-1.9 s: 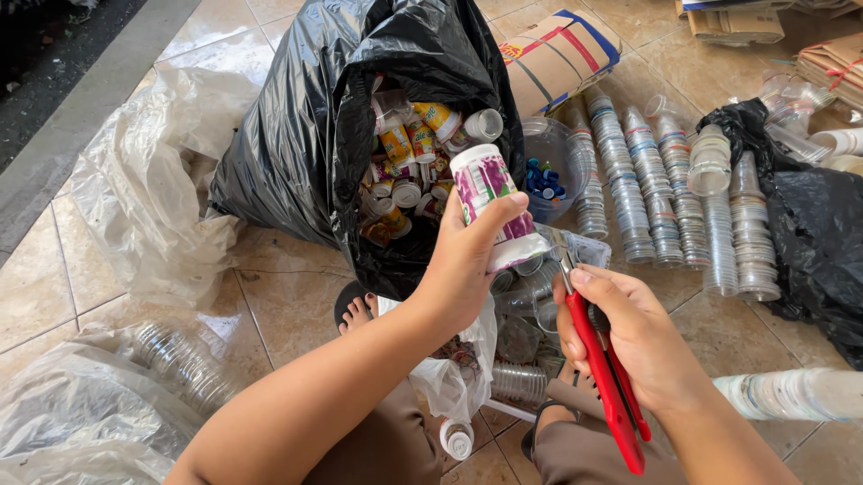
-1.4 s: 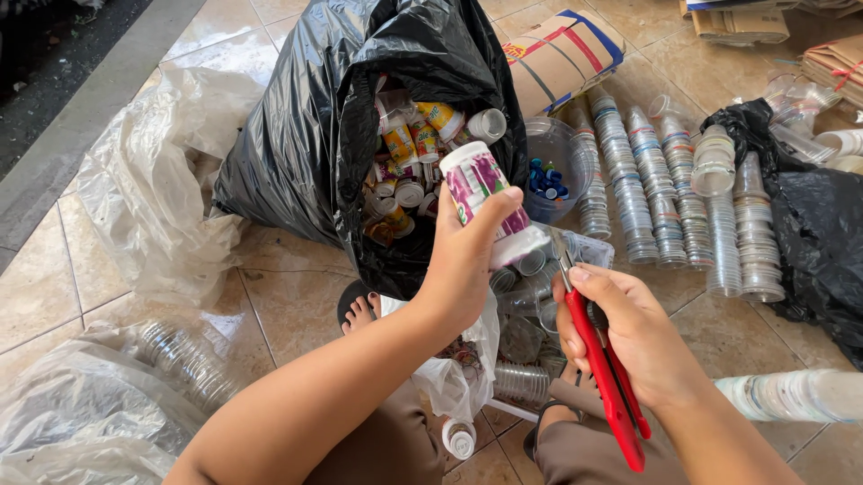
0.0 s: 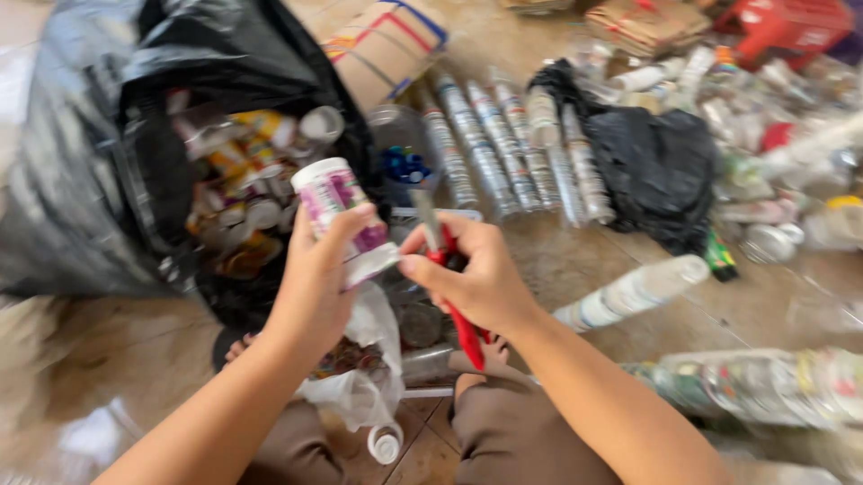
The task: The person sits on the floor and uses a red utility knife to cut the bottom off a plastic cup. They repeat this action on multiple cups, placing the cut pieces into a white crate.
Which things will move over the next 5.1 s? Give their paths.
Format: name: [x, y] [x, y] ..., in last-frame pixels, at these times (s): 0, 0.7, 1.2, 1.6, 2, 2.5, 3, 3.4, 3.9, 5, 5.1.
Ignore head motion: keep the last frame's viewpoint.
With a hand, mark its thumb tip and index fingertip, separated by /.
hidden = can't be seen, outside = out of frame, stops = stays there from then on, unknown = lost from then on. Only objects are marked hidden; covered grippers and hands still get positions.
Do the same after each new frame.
purple-labelled white plastic cup: [343, 218] [373, 218] [372, 214] [363, 203] [326, 209] [382, 223] [393, 223] [394, 226] [364, 217] stops
red utility knife: [448, 280] [473, 287] [470, 270] [460, 291] [451, 300] [476, 284] [478, 283] [476, 278] [460, 324] [456, 333] [456, 333]
left hand: [368, 211]/[349, 192] [404, 206]/[374, 190] [401, 196]/[373, 183] [393, 190]/[352, 180] [317, 174]/[329, 189] [360, 194]/[386, 206] [389, 195]/[380, 204] [396, 199]/[393, 208] [357, 197]/[371, 188] [354, 199]/[360, 179] [355, 199]/[361, 179]
right hand: [409, 268]/[409, 252] [437, 265]/[435, 246] [441, 258]/[459, 270] [423, 270]/[429, 277] [410, 261]/[412, 266] [427, 247]/[434, 225] [435, 253]/[442, 240] [438, 255]/[446, 245] [433, 265]/[423, 275] stops

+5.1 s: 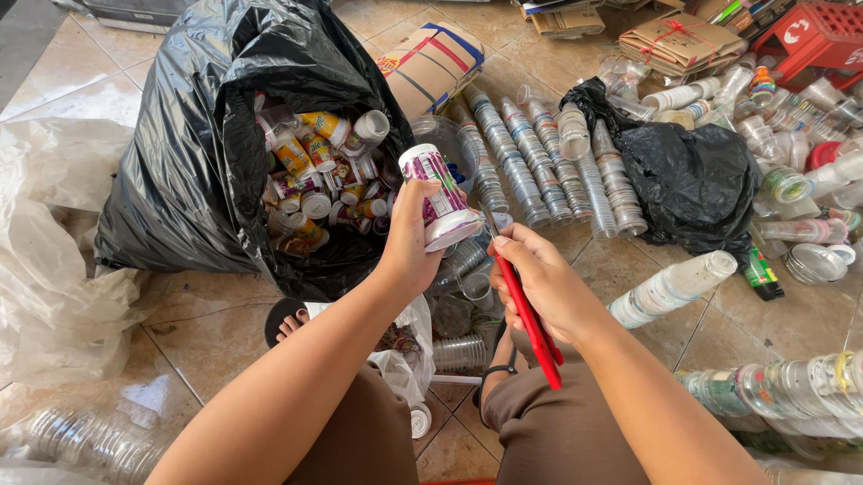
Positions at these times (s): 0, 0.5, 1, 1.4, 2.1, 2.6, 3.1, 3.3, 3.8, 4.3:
left hand: [438, 179]/[438, 167] [438, 181]/[433, 168] [442, 188]/[428, 182] [434, 185]/[424, 179] [446, 187]/[434, 184] [447, 183]/[435, 179] [443, 183]/[430, 181] [445, 184]/[432, 182] [444, 183]/[426, 185] [451, 184]/[423, 183]

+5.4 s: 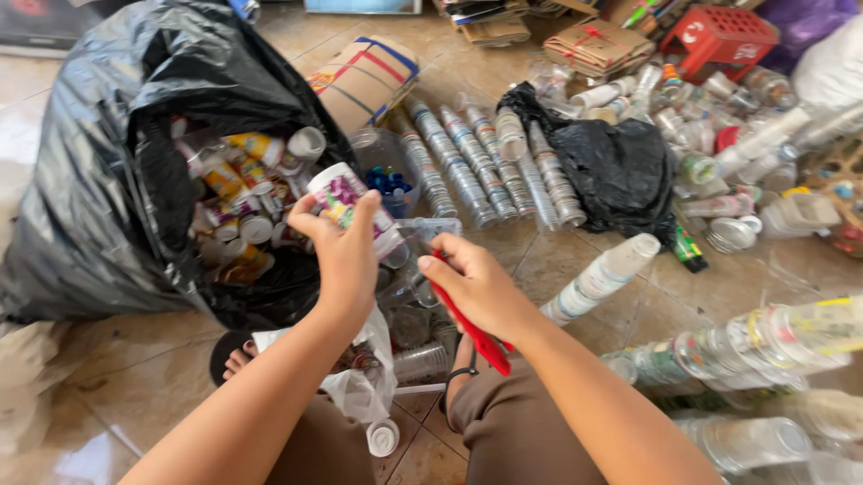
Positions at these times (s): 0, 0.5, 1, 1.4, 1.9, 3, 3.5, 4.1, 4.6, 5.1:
purple-labelled white plastic cup: [356, 212] [367, 216] [368, 207] [381, 213] [378, 216] [322, 229] [344, 406] [386, 423] [382, 427] [372, 415]
red utility knife: [461, 307] [464, 306] [474, 308] [476, 305] [480, 308] [464, 309] [443, 306] [374, 296] [398, 302] [457, 242]
left hand: [376, 195]/[317, 198] [359, 188]/[326, 193] [362, 186]/[323, 169] [375, 191]/[337, 170] [374, 191]/[338, 161] [342, 230]/[297, 188] [361, 424]/[345, 382] [393, 437]/[387, 404] [380, 447]/[385, 420] [371, 423]/[369, 398]
right hand: [430, 261]/[424, 263] [438, 254]/[430, 256] [443, 253]/[436, 267] [446, 249]/[439, 263] [447, 254]/[440, 267] [427, 307]/[433, 311] [416, 312]/[436, 315] [347, 309]/[363, 309] [365, 309]/[368, 299] [447, 255]/[465, 254]

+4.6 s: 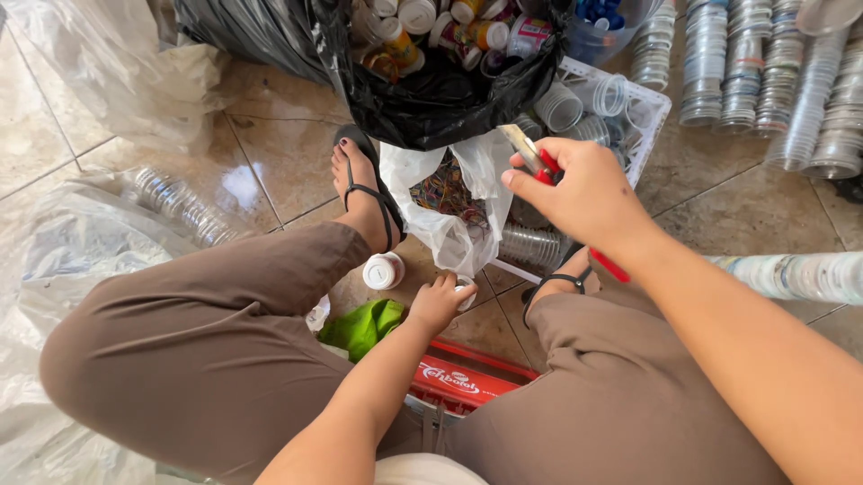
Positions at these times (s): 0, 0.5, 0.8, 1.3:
red utility knife: [556, 191] [694, 146] [711, 177] [818, 428]
left hand: [453, 307]/[468, 289] [454, 283]/[463, 262] [437, 286]/[445, 262] [464, 289]/[471, 272]
right hand: [510, 181]/[518, 170] [663, 158]/[691, 169] [683, 185]/[698, 174] [806, 368]/[858, 358]

